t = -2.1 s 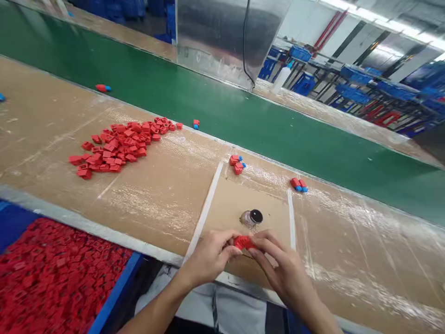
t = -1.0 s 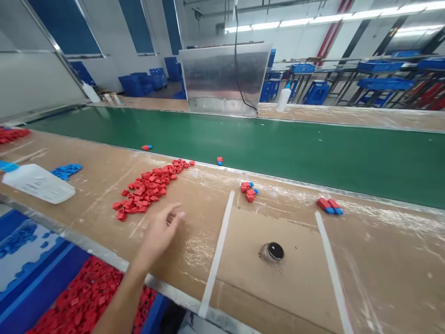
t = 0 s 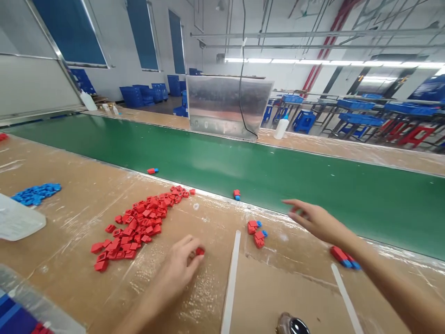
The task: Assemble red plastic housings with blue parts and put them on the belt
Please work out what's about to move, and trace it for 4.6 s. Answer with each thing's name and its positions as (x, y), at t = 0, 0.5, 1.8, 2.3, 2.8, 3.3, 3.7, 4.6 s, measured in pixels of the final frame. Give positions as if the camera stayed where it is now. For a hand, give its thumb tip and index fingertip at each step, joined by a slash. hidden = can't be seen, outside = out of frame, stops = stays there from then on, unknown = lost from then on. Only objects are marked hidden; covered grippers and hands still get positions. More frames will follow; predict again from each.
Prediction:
red square plastic housing: (200, 250) (202, 299) outside outside outside outside outside outside
red plastic part with blue tip: (236, 195) (253, 197) outside outside outside outside outside outside
left hand: (200, 254)/(205, 257) (208, 313)/(208, 287) outside outside outside outside outside outside
right hand: (274, 206)/(271, 200) (249, 197)/(250, 195) outside outside outside outside outside outside

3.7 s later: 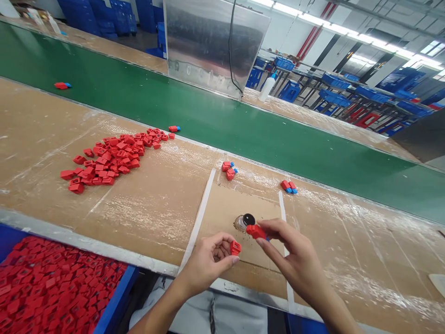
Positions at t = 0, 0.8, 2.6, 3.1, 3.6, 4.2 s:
red plastic part with blue tip: (257, 232) (245, 255) hidden hidden hidden hidden
red square plastic housing: hidden hidden (56, 192) (180, 216) (179, 216) (229, 234)
red plastic part with blue tip: (174, 129) (174, 129) (174, 129) (174, 129) (229, 133) (280, 206)
left hand: (239, 258)/(239, 251) (238, 263)/(242, 257) (80, 190)/(69, 194) (184, 219)/(188, 212) (183, 217)/(185, 212) (233, 240)/(234, 230)
right hand: (260, 237)/(256, 226) (250, 260)/(242, 258) unknown

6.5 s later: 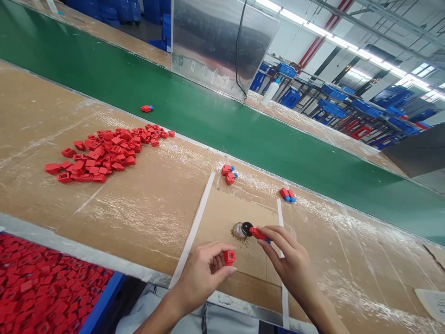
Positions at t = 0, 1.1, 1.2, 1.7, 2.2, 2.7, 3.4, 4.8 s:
red square plastic housing: (229, 257) (232, 258) (232, 258) (232, 260) (231, 264) (231, 261) (238, 261) hidden
red plastic part with blue tip: (259, 235) (246, 257) (245, 259) (243, 263) (240, 266) (246, 267) (260, 272) hidden
left hand: (234, 268)/(238, 254) (235, 268)/(245, 251) (236, 269)/(246, 250) (236, 269)/(248, 257) (234, 269)/(237, 281) (238, 268)/(241, 271) (242, 263)/(238, 255) (52, 193)/(40, 179)
right hand: (262, 240)/(256, 232) (250, 262)/(244, 253) (248, 265)/(242, 254) (248, 269)/(241, 260) (247, 272)/(236, 266) (247, 270)/(235, 269) (254, 268)/(243, 260) unknown

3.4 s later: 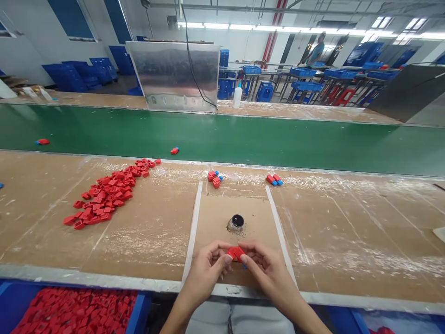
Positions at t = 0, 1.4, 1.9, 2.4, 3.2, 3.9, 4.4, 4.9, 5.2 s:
red square plastic housing: hidden (54, 241) (80, 244) (140, 231) (205, 232) (225, 244) stops
red plastic part with blue tip: (175, 150) (175, 150) (175, 150) (194, 152) (274, 218) (243, 216) (226, 218) (224, 221) (222, 222)
left hand: (234, 253)/(236, 249) (75, 238)/(66, 231) (93, 239)/(87, 238) (144, 227)/(148, 225) (209, 234)/(213, 225) (231, 251)/(231, 237) (230, 252)/(231, 239) (231, 253)/(234, 242) (231, 253)/(233, 246)

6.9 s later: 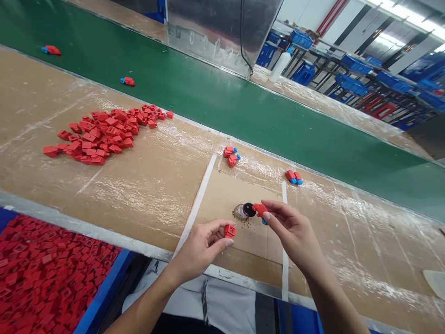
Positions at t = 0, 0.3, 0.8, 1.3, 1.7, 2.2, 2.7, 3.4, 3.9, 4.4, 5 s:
red square plastic housing: (229, 231) (229, 231) (229, 232) (229, 233) (227, 237) (227, 241) (230, 238) (235, 247) hidden hidden hidden
red plastic part with blue tip: (261, 212) (258, 211) (244, 230) (241, 232) (234, 237) (234, 243) (239, 239) (246, 248) hidden hidden hidden
red square plastic housing: hidden hidden hidden hidden hidden hidden hidden hidden (77, 161) (144, 186) (204, 203)
red plastic part with blue tip: (291, 176) (291, 176) (291, 176) (291, 176) (291, 176) (291, 176) (291, 176) (291, 176) (291, 176) (291, 176) (292, 187)
left hand: (233, 239)/(237, 226) (233, 240)/(237, 226) (234, 241)/(239, 227) (234, 242)/(242, 228) (228, 243)/(236, 247) (223, 247)/(232, 255) (231, 248)/(238, 235) (225, 259)/(229, 229) (94, 163)/(86, 161) (158, 186)/(152, 180) (214, 208)/(211, 199)
right hand: (265, 213)/(261, 203) (263, 216)/(260, 207) (249, 236)/(243, 225) (245, 238)/(239, 228) (243, 243)/(233, 240) (243, 250)/(231, 245) (242, 244)/(235, 238) (253, 257)/(247, 246) unknown

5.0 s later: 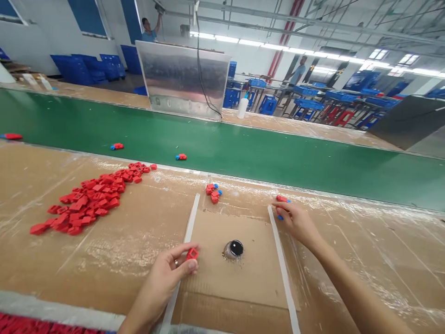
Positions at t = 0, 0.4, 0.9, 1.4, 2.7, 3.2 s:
red square plastic housing: (192, 254) (218, 264) (217, 273) (216, 277) (217, 280) (221, 289)
red plastic part with blue tip: (280, 213) (291, 238) (261, 250) (250, 254) (246, 249) (231, 284)
left hand: (201, 259)/(200, 247) (224, 272)/(225, 258) (220, 282)/(222, 267) (221, 287)/(224, 275) (221, 288)/(226, 274) (224, 301)/(233, 284)
right hand: (282, 208)/(273, 206) (294, 232)/(287, 223) (266, 255)/(256, 240) (253, 257)/(247, 249) (249, 252)/(243, 242) (239, 289)/(228, 277)

